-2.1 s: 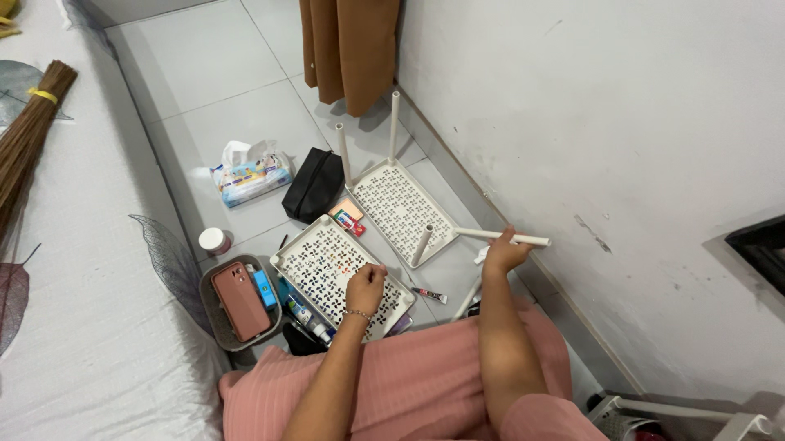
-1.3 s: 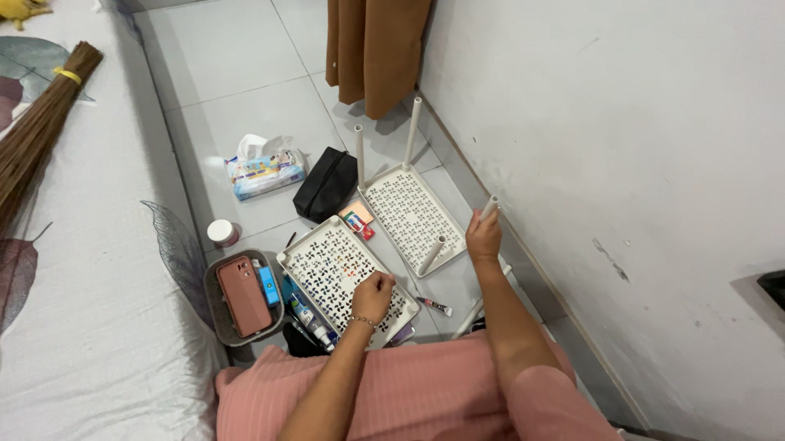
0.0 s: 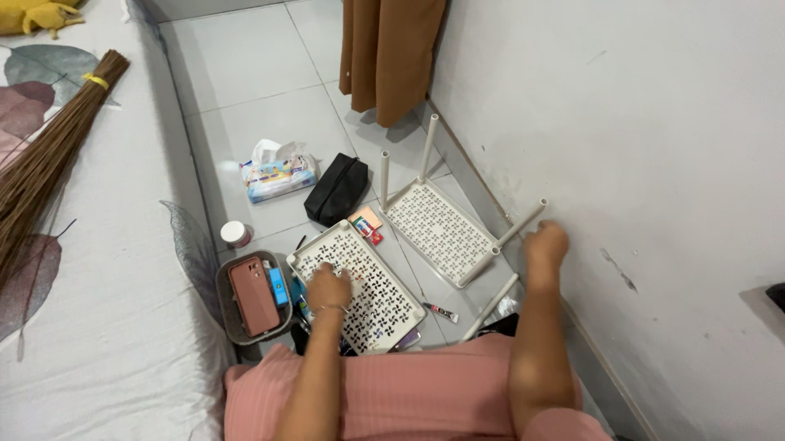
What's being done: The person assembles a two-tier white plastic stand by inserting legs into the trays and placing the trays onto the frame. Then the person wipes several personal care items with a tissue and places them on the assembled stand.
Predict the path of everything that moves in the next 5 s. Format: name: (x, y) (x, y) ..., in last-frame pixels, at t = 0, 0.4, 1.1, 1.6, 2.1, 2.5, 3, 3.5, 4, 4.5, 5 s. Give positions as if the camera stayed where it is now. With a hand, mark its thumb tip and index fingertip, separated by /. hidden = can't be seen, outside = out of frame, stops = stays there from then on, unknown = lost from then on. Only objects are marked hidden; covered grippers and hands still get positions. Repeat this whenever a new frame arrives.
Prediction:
white perforated plastic tray: (357, 288) (359, 289) (369, 249) (389, 276) (402, 293) (413, 299) (401, 284) (408, 283) (325, 236) (320, 233) (313, 231)
crumpled white tissue: hidden hidden hidden (449, 256) (472, 227) (459, 224) (428, 255) (437, 228) (404, 254) (381, 291) (390, 274)
left hand: (346, 272)/(332, 272) (325, 294)/(319, 297) (328, 257)/(319, 250) (356, 258)/(366, 261) (381, 272)/(383, 277) (409, 286)/(402, 287) (389, 276)/(383, 277) (387, 279)/(384, 278) (305, 268)/(308, 260) (294, 276)/(304, 277) (281, 271)/(298, 278)
right hand: (532, 230)/(542, 221) (450, 245)/(468, 229) (419, 268)/(415, 268) (447, 259)/(443, 239) (467, 244)/(477, 245) (456, 252)/(449, 228) (436, 278)/(429, 258) (440, 256)/(430, 231) (412, 280)/(401, 268) (387, 311)/(376, 301) (401, 295)/(386, 283)

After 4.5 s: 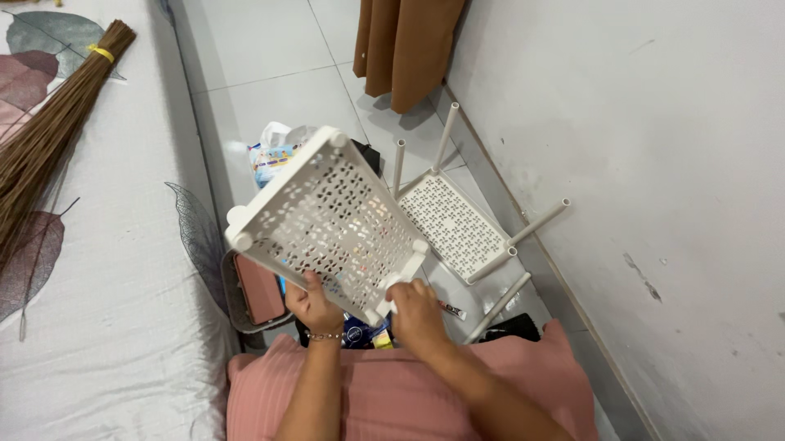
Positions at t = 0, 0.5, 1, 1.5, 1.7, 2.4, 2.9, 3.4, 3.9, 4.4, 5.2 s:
white perforated plastic tray: (334, 228) (326, 225) (343, 233) (343, 231) (355, 233) (355, 236) (416, 261) (416, 265) (414, 266) (429, 286) (435, 294)
crumpled white tissue: (394, 289) (404, 272) (391, 298) (414, 256) (418, 256) (427, 268) (439, 264) (429, 273) (428, 263) (423, 206) (373, 240)
left hand: (305, 273)/(315, 273) (291, 266)/(308, 274) (307, 268)/(316, 262) (310, 256)/(314, 256) (324, 264)/(328, 259) (322, 258)/(335, 266) (380, 263)/(388, 259) (378, 262)/(388, 254) (377, 261)/(383, 251) (388, 262)/(386, 249) (372, 271)/(377, 248)
right hand: (400, 310)/(389, 300) (414, 294)/(399, 281) (397, 311)/(385, 298) (417, 289)/(407, 272) (420, 284)/(410, 267) (452, 269)/(436, 252) (433, 262)/(433, 255) (422, 271)/(425, 264) (416, 266)/(423, 251) (417, 201)/(415, 194) (370, 236)/(365, 227)

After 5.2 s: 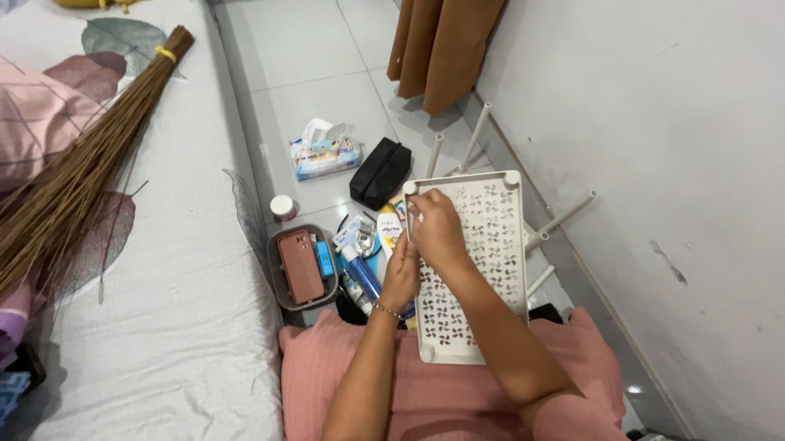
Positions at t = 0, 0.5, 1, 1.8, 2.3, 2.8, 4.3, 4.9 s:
white perforated plastic tray: (470, 267) (471, 265) (459, 258) (438, 249) (402, 231) (460, 216) (525, 148) (512, 156)
crumpled white tissue: (418, 213) (419, 212) (418, 239) (422, 327) (505, 306) hidden (560, 222) (551, 233)
left hand: (413, 244)/(416, 225) (410, 238)/(413, 221) (398, 238)/(411, 224) (375, 240)/(393, 231) (347, 242)/(358, 237) (407, 222)/(412, 220) (436, 146)/(430, 132) (435, 140)/(432, 135)
right hand: (415, 209)/(411, 201) (420, 205)/(414, 194) (420, 249)/(405, 243) (425, 343)/(418, 336) (486, 288)/(496, 301) (525, 267)/(542, 245) (584, 187)/(586, 178) (572, 196)/(586, 188)

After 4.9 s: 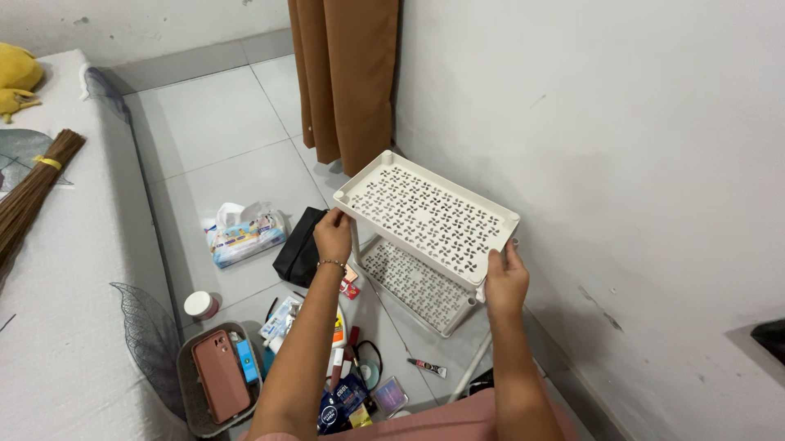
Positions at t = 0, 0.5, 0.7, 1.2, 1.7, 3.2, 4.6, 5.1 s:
white perforated tray with upright legs: (416, 284) (416, 284) (416, 284) (414, 302) stops
white perforated plastic tray: (427, 217) (430, 216) (428, 216) (422, 239) (424, 241) (423, 243) (419, 254) (419, 253)
crumpled white tissue: (481, 293) (484, 292) (484, 294) (509, 301) (512, 300) (510, 300) hidden (513, 306)
left hand: (346, 212)/(344, 207) (350, 211)/(342, 197) (346, 212)/(339, 199) (340, 265)/(332, 246) (338, 272)/(327, 246) (361, 210)/(357, 191) (346, 221)/(347, 212) (342, 210)/(348, 211)

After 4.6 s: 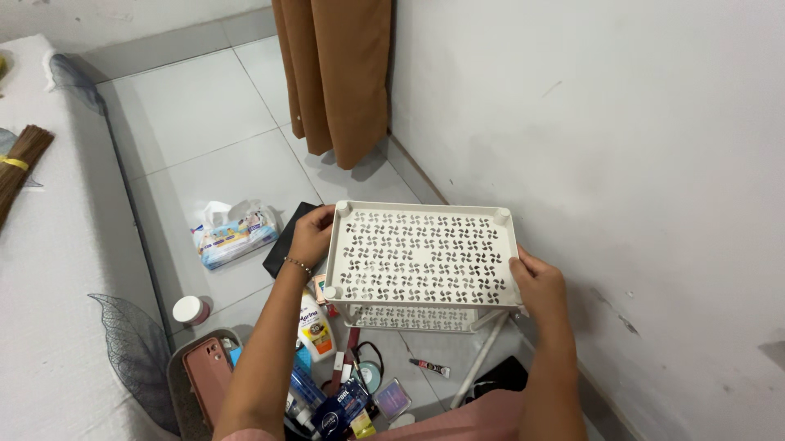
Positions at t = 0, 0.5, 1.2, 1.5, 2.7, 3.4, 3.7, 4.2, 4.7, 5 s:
white perforated tray with upright legs: (411, 314) (411, 314) (411, 314) (411, 314) (413, 310) (427, 322) (420, 332) (429, 340) stops
white perforated plastic tray: (422, 255) (422, 255) (419, 250) (423, 246) (410, 236) (402, 225) (405, 228) (406, 229) (407, 236) (407, 236)
crumpled white tissue: hidden (522, 310) (529, 315) (536, 336) (498, 328) (471, 312) (464, 318) (476, 313) (495, 291) (492, 288)
left hand: (344, 221)/(344, 211) (339, 209)/(345, 210) (370, 267)/(361, 256) (482, 310)/(484, 311) (459, 282)/(473, 286) (386, 257)/(358, 243) (476, 297)/(472, 284) (476, 297)/(473, 283) (425, 247)/(414, 209) (419, 255)/(404, 221)
right hand: (514, 261)/(515, 244) (513, 263)/(515, 245) (512, 283)/(505, 264) (512, 318)/(504, 294) (488, 311)/(486, 302) (463, 293)/(460, 285) (456, 301)/(453, 293) (466, 296)/(463, 280) (510, 261)/(506, 256) (501, 267)/(504, 255)

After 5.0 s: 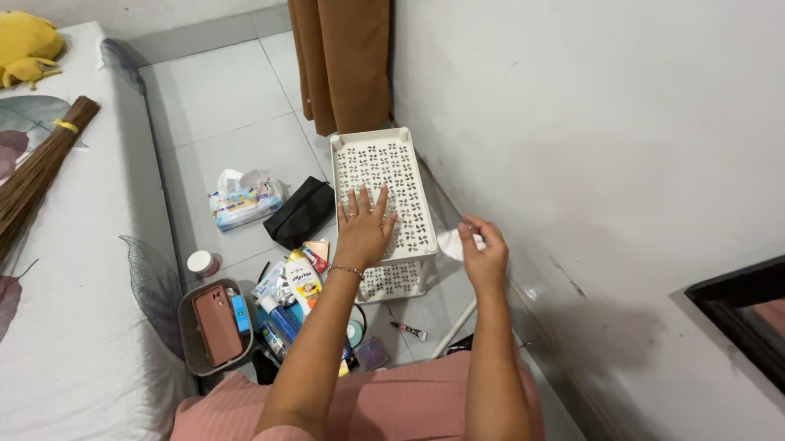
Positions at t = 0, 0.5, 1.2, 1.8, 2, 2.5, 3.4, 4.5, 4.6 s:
white perforated tray with upright legs: (388, 272) (388, 272) (426, 260) (420, 249) stops
white perforated plastic tray: (381, 196) (379, 195) (436, 193) (442, 194) stops
crumpled white tissue: (453, 244) (473, 241) (505, 236) (392, 270) (365, 278) (315, 279) (311, 302) (289, 427) (288, 436)
white lotion bottle with yellow cap: (303, 279) (303, 279) (303, 279) (303, 279) (303, 279) (303, 279) (314, 319) (332, 392) (328, 389)
left hand: (395, 216)/(384, 186) (354, 206)/(338, 188) (417, 220)/(392, 213) (323, 281)/(312, 275) (279, 280)/(278, 284) (265, 268)/(265, 271) (274, 306)/(316, 296) (289, 392)/(338, 372) (283, 389)/(330, 366)
right hand: (461, 225)/(466, 216) (426, 230)/(414, 223) (506, 224)/(504, 213) (409, 252)/(405, 255) (364, 283)/(369, 281) (318, 281)/(315, 273) (325, 315)/(315, 294) (338, 435)/(301, 409) outside/(296, 431)

